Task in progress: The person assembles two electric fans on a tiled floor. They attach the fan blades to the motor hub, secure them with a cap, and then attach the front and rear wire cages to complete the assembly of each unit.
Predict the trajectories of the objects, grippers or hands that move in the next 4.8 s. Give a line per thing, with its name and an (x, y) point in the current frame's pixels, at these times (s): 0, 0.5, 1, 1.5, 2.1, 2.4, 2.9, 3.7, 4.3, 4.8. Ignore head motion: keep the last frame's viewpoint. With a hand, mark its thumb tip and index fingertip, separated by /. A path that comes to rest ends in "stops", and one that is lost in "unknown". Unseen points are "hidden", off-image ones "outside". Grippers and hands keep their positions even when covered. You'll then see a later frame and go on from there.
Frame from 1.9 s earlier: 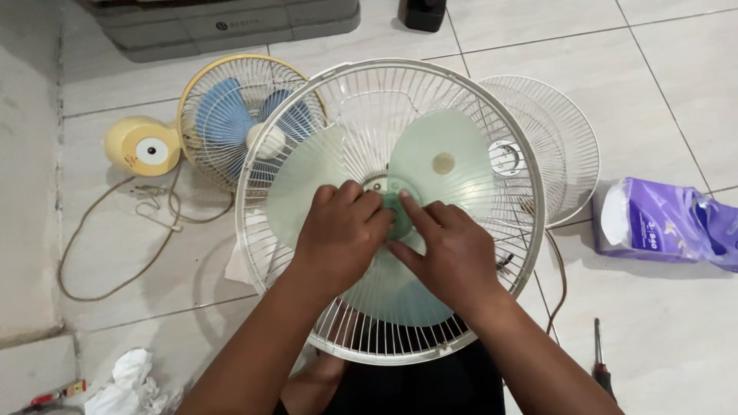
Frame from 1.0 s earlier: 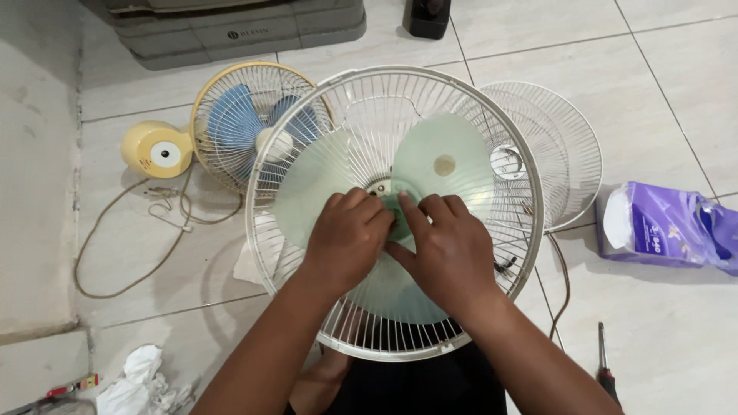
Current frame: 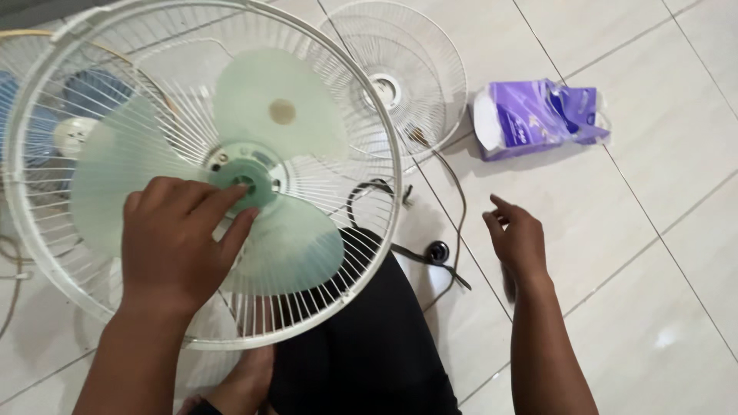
black blade retaining cap: (436, 251) (433, 228) (296, 202) (235, 211) (227, 206) stops
pale green three-blade propeller: (243, 186) (231, 161) (238, 195) (212, 209) (217, 204) stops
left hand: (251, 214)/(243, 192) (262, 233)/(249, 211) (260, 234)/(222, 175) (258, 229)/(216, 186) (253, 233)/(210, 186) (249, 230)/(212, 185) (237, 223)/(202, 180) (223, 220)/(200, 184) stops
right hand: (483, 213)/(490, 192) (421, 232)/(436, 213) (286, 232)/(311, 184) (246, 209)/(236, 187) (238, 224)/(227, 181) (239, 227)/(217, 182) (237, 225)/(211, 186) (232, 229)/(215, 184) (229, 230)/(201, 188) (225, 227)/(203, 163)

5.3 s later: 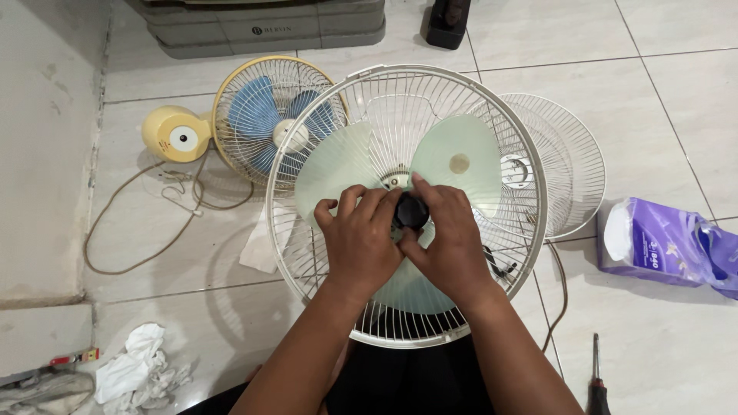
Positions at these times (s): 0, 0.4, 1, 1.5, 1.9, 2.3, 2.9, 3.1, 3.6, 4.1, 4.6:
black blade retaining cap: (411, 210) (409, 210) (404, 212) (412, 200) (409, 200) (404, 201) stops
pale green three-blade propeller: (404, 207) (402, 208) (398, 209) (407, 197) (405, 197) (402, 199) stops
left hand: (399, 225)/(397, 192) (402, 227)/(397, 192) (412, 235)/(395, 189) (425, 243)/(387, 204) (428, 245)/(386, 220) (414, 232)/(388, 213) (410, 223)/(394, 190) stops
right hand: (405, 232)/(414, 175) (400, 234)/(422, 172) (392, 259)/(433, 171) (473, 211)/(470, 170) (475, 211)/(463, 175) (456, 218)/(445, 189) (435, 251)/(449, 245) (431, 242)/(470, 197) (433, 246)/(458, 200) (441, 239)/(453, 191) (460, 221)/(471, 186)

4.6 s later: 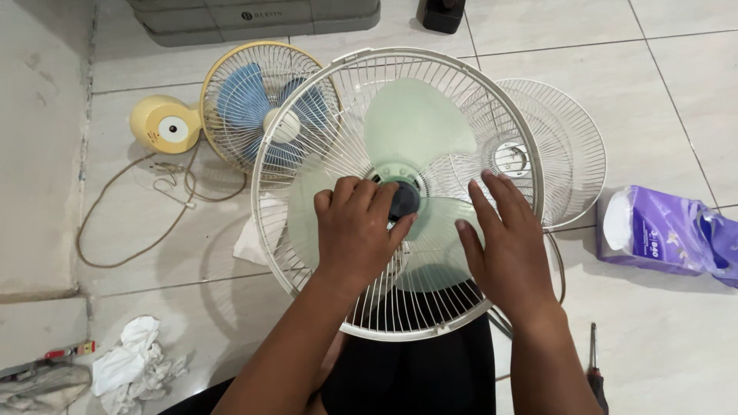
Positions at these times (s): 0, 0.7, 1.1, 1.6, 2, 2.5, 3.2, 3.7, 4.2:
right hand: (462, 222)/(474, 186) (461, 230)/(483, 198) (462, 171)/(451, 135) (439, 251)/(447, 224) (384, 293)/(403, 274) (421, 265)/(443, 253) (460, 214)/(465, 197) (458, 216)/(462, 200) (454, 216)/(459, 201)

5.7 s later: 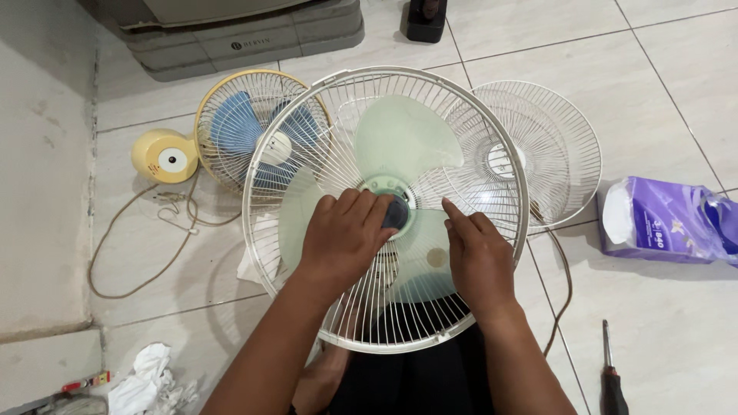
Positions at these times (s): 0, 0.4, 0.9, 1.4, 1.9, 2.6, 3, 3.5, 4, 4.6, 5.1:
white front grille with cream center disc: (504, 160) (504, 160) (504, 160) (504, 160) (504, 160) (504, 160) (504, 160) (504, 160) (537, 143) outside (447, 204)
left hand: (394, 235)/(389, 197) (399, 231)/(389, 192) (398, 233)/(388, 192) (398, 228)/(386, 193) (400, 222)/(384, 188) (394, 232)/(392, 196) (396, 228)/(391, 194) (394, 246)/(382, 203) (406, 265)/(401, 232) (277, 258)/(362, 174) (217, 189)/(250, 179)
right hand: (448, 224)/(444, 201) (446, 236)/(444, 215) (440, 241)/(443, 220) (434, 241)/(439, 225) (429, 244)/(435, 228) (442, 184)/(431, 165) (448, 180)/(434, 166) (605, 186)/(595, 184) (549, 196)/(533, 196) (657, 221)/(728, 213) (626, 240)/(640, 166)

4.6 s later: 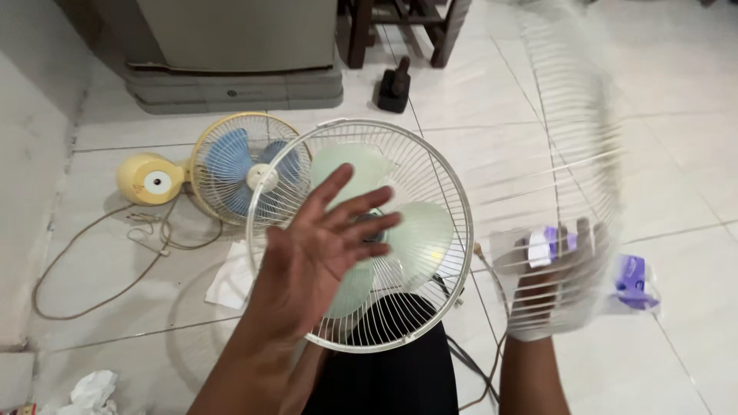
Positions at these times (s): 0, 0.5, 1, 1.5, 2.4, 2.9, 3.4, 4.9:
pale green three-blade propeller: (368, 226) (368, 226) (368, 226) (368, 226) (368, 226) (368, 226) (368, 226) (359, 200)
white front grille with cream center disc: (602, 167) (409, 218) (368, 208) (367, 218) (382, 221) (380, 219) (371, 216) (371, 209)
large fan body with white rear cage: (363, 228) (363, 228) (363, 228) (363, 228) (364, 208) (359, 208) (353, 206) (359, 203)
left hand: (280, 230)/(345, 180) (212, 190)/(243, 185) (214, 160)/(229, 170) (230, 161)/(236, 162) (297, 210)/(253, 167) (294, 207)/(252, 166) (282, 208)/(246, 166) (198, 192)/(232, 183)
right hand: (570, 243)/(616, 238) (540, 249)/(552, 197) (469, 202)/(488, 173) (460, 222)/(476, 196) (457, 251)/(493, 224) (416, 325)/(404, 319) (398, 323)/(395, 320) (492, 164)/(457, 172)

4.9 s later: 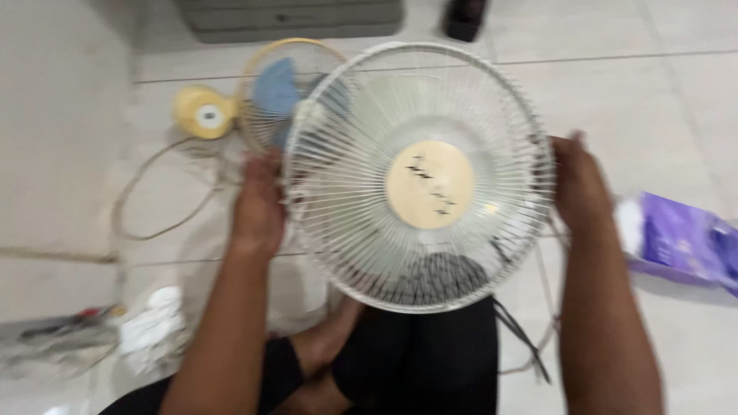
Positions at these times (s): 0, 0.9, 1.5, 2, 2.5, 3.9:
pale green three-blade propeller: (415, 173) (415, 162) (401, 157) (392, 146) (392, 146) (400, 149)
white front grille with cream center disc: (429, 184) (428, 171) (411, 185) stops
large fan body with white rear cage: (415, 175) (415, 163) (398, 157) (387, 144) (387, 144) (397, 146)
left hand: (253, 156)/(285, 147) (307, 179)/(298, 155) (333, 39)/(342, 70) (344, 49)/(350, 77) (346, 52)/(353, 76) (341, 22)/(355, 58)
right hand: (581, 135)/(533, 143) (547, 138)/(536, 126) (442, 26)/(438, 45) (427, 31)/(428, 47) (427, 34)/(421, 49) (465, 37)/(437, 64)

